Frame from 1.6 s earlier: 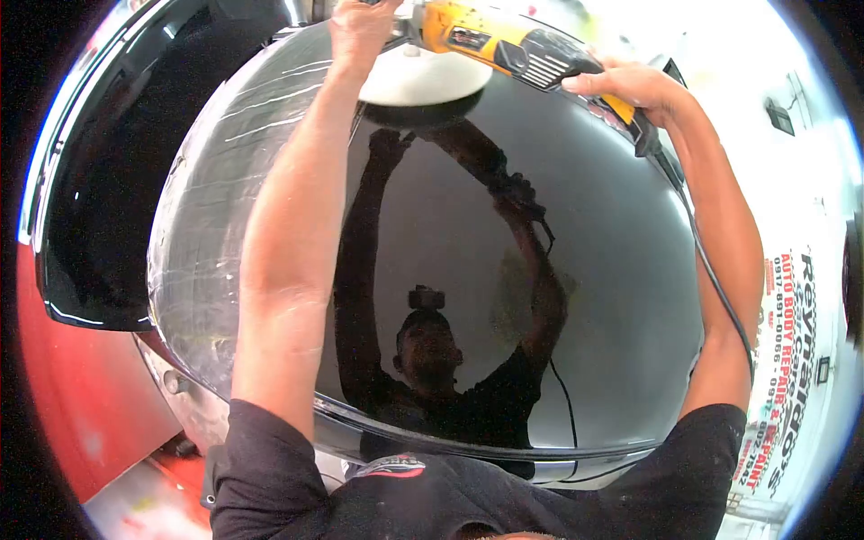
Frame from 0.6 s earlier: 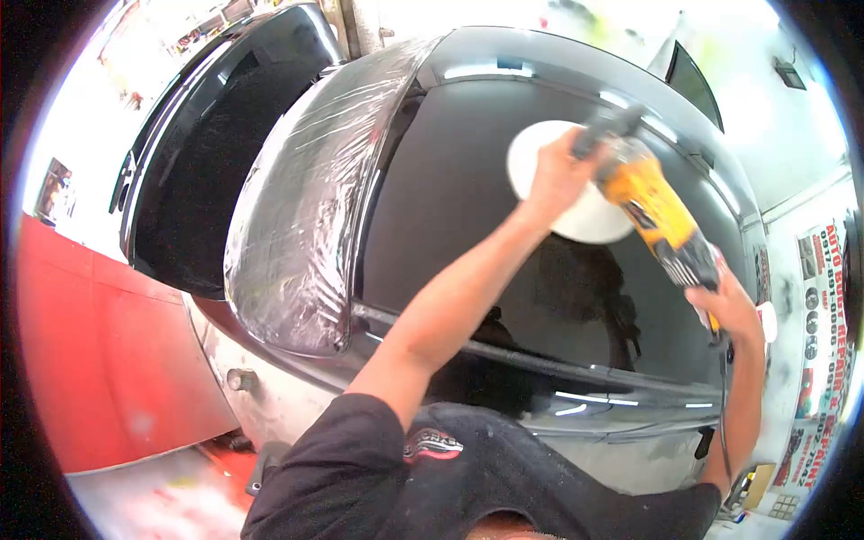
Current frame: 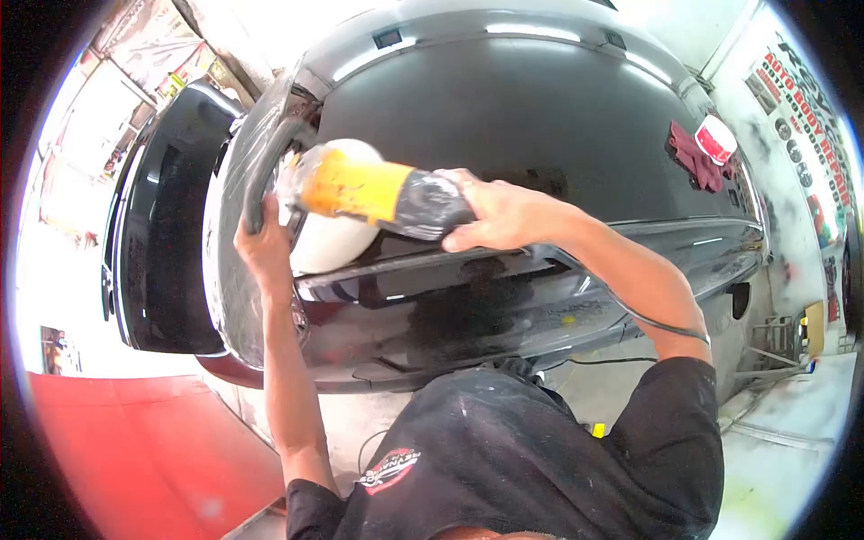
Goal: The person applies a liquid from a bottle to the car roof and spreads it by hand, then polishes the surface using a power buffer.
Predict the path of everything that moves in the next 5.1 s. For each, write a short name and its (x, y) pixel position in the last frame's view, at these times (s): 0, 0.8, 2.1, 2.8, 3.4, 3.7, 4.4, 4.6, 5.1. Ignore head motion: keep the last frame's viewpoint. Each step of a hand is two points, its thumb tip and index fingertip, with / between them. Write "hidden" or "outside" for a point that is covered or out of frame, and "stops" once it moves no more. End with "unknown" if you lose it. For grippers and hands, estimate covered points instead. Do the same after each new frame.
yellow and black power buffer with white pad: (354, 189) (620, 206) (612, 254) (514, 206) (398, 176) (585, 130) (592, 39) (553, 20) (461, 13)
left hand: (274, 194)/(276, 193) (582, 158)/(568, 151) (589, 179)/(565, 157) (428, 145)/(419, 141) (307, 152)/(309, 159) (510, 76)/(501, 78) (550, 4)/(545, 8) outside (389, 8)/(387, 12)
right hand: (453, 245)/(449, 176) (662, 316)/(679, 260) (604, 368)/(636, 311) (557, 316)/(576, 246) (497, 260)/(501, 189) (659, 232)/(656, 187) (655, 89)/(661, 84) (623, 52)/(633, 45) (537, 32)/(537, 22)

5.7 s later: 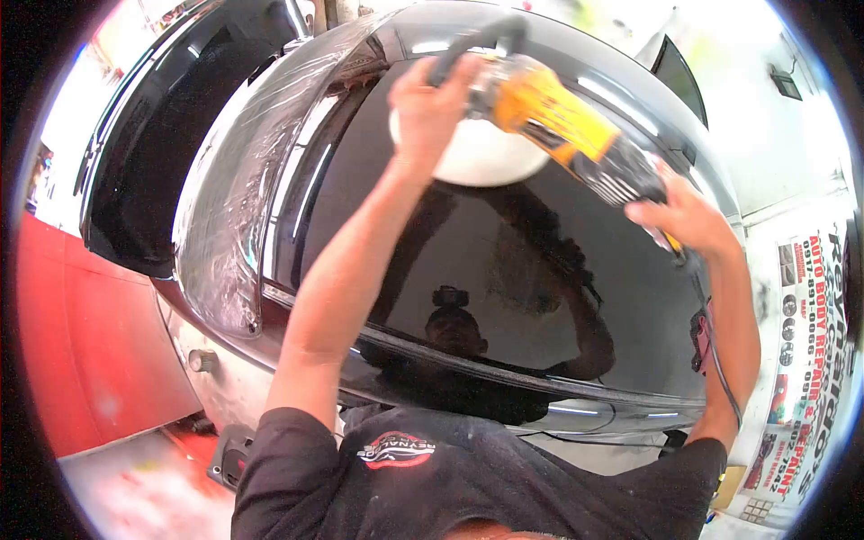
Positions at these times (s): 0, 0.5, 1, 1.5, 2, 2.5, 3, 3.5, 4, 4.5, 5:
yellow and black power buffer with white pad: (536, 111) (684, 209) (431, 100) (469, 124) (672, 220) (416, 241) (386, 147) (684, 218) (526, 249) (303, 441) (283, 463)
left hand: (478, 60)/(475, 60) (672, 159)/(650, 154) (361, 72)/(364, 79) (421, 57)/(408, 40) (679, 168)/(674, 151) (329, 206)/(312, 172) (320, 90)/(309, 75) (670, 128)/(655, 98) (579, 11)/outside unknown
right hand: (634, 212)/(635, 165) (726, 310)/(735, 277) (574, 179)/(574, 125) (578, 222)/(581, 165) (692, 333)/(708, 291) (555, 386)/(563, 257) (455, 271)/(492, 197) (673, 319)/(684, 284) (726, 319)/(734, 329) (718, 330)/(722, 322) (721, 343)/(726, 333)

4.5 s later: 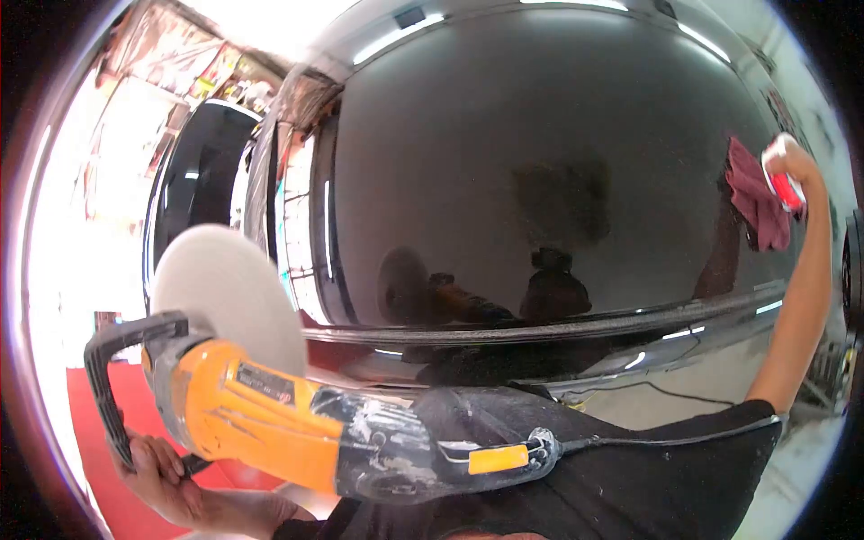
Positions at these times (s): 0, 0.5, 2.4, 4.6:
yellow and black power buffer with white pad: (257, 412) (255, 432) (262, 426) (242, 437)
left hand: (130, 438)/(117, 408) (138, 456)/(127, 435) (178, 470)/(173, 462) (163, 486)/(160, 483)
right hand: (774, 168)/(775, 156) (783, 182)/(784, 167) (712, 2)/(700, 52) (372, 197)/(397, 140)

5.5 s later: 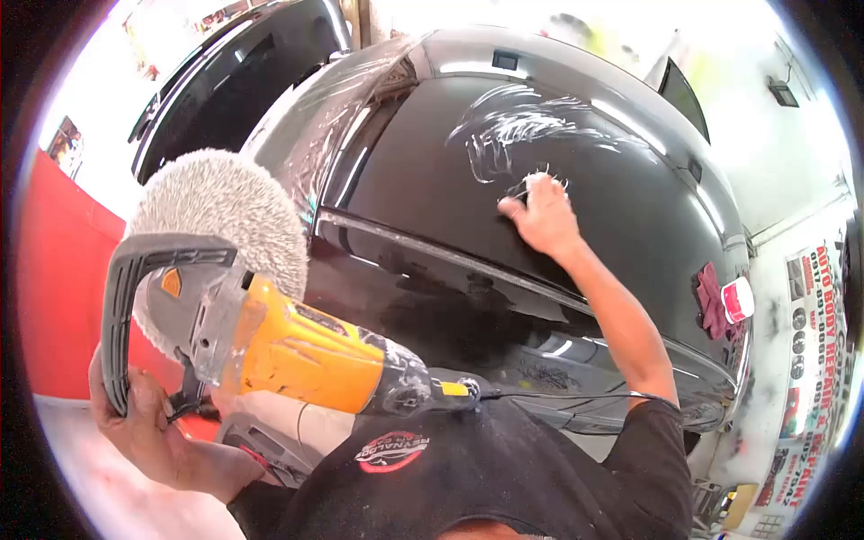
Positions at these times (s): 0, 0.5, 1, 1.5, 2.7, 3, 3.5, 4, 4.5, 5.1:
yellow and black power buffer with white pad: (286, 344) (300, 342) (349, 278) (299, 378) (357, 211) (438, 216) (648, 334) (612, 316) (351, 230) (531, 302)
left hand: (135, 371)/(106, 334) (153, 347)/(131, 315) (205, 234)/(187, 193) (138, 385)/(110, 332) (307, 123)/(306, 112) (379, 107)/(372, 96) (685, 248)/(677, 219) (607, 224)/(606, 202) (269, 169)/(268, 180) (491, 199)/(484, 179)
right hand: (493, 214)/(516, 191) (409, 267)/(401, 265) (459, 271)/(481, 227) (345, 170)/(306, 200) (386, 328)/(417, 254) (454, 353)/(474, 282) (589, 439)/(619, 399) (567, 427)/(602, 389) (402, 334)/(413, 260) (517, 422)/(549, 357)

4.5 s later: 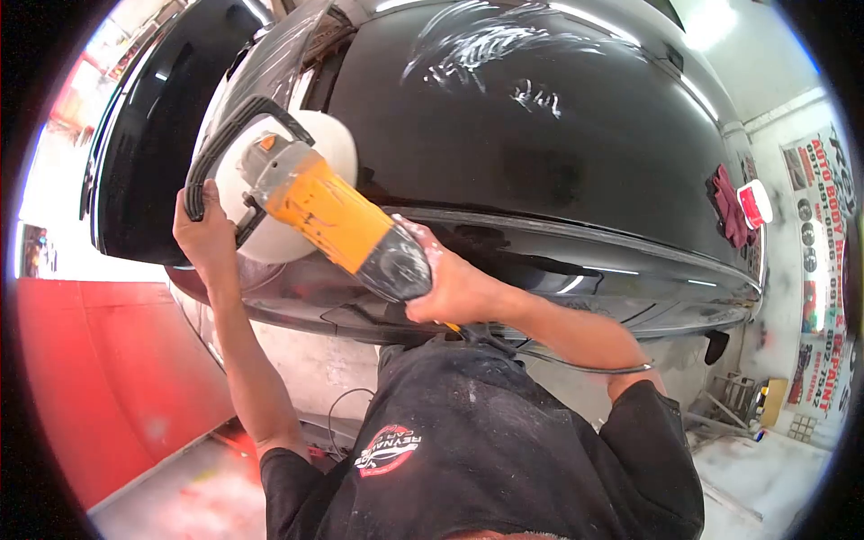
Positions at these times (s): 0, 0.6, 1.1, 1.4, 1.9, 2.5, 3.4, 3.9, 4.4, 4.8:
yellow and black power buffer with white pad: (321, 209) (553, 241) (688, 299) (558, 306) (270, 220) (531, 171) (323, 158) (667, 231) (632, 205) (356, 201)
left hand: (210, 178)/(214, 189) (479, 129)/(465, 106) (684, 223)/(669, 201) (457, 253)/(441, 227) (205, 210)/(209, 214) (433, 101)/(424, 100) (244, 155)/(247, 160) (596, 137)/(584, 123) (543, 112)/(528, 109) (268, 182)/(268, 185)
right hand: (413, 309)/(402, 219) (560, 371)/(579, 291) (682, 420)/(698, 368) (630, 430)/(643, 337) (370, 308)/(363, 202) (635, 326)/(644, 241) (452, 269)/(439, 170) (683, 361)/(697, 292) (678, 351)/(693, 283) (502, 321)/(483, 214)

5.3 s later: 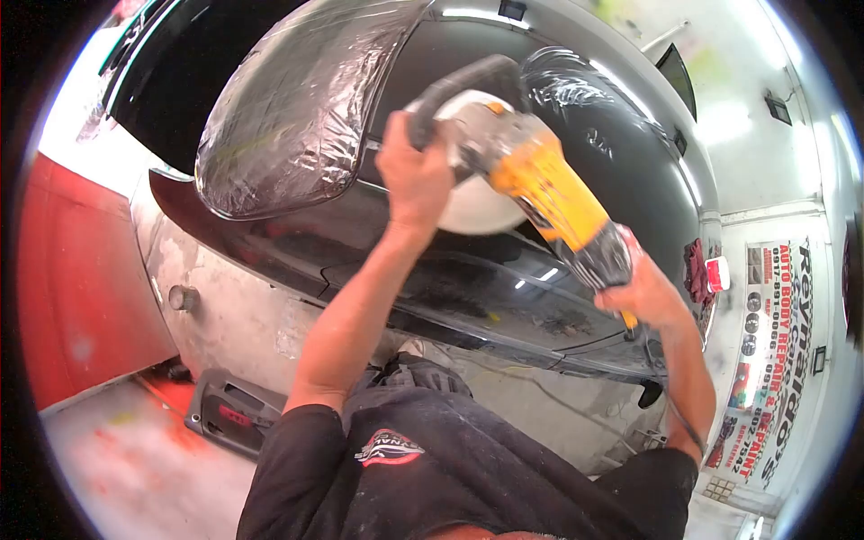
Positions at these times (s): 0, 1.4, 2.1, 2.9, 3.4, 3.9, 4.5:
yellow and black power buffer with white pad: (537, 182) (578, 106) (487, 56) (698, 261) (682, 236) (516, 128) (668, 260)
left hand: (443, 121)/(436, 120) (513, 53)/(502, 51) (404, 24)/(396, 24) (688, 200)/(681, 191) (655, 174)/(647, 166) (411, 69)/(404, 70) (665, 169)/(658, 150)
right hand: (599, 303)/(597, 231) (649, 210)/(648, 170) (591, 146)/(580, 105) (699, 343)/(706, 318) (699, 328)/(707, 292) (582, 240)/(567, 196) (638, 348)/(650, 314)

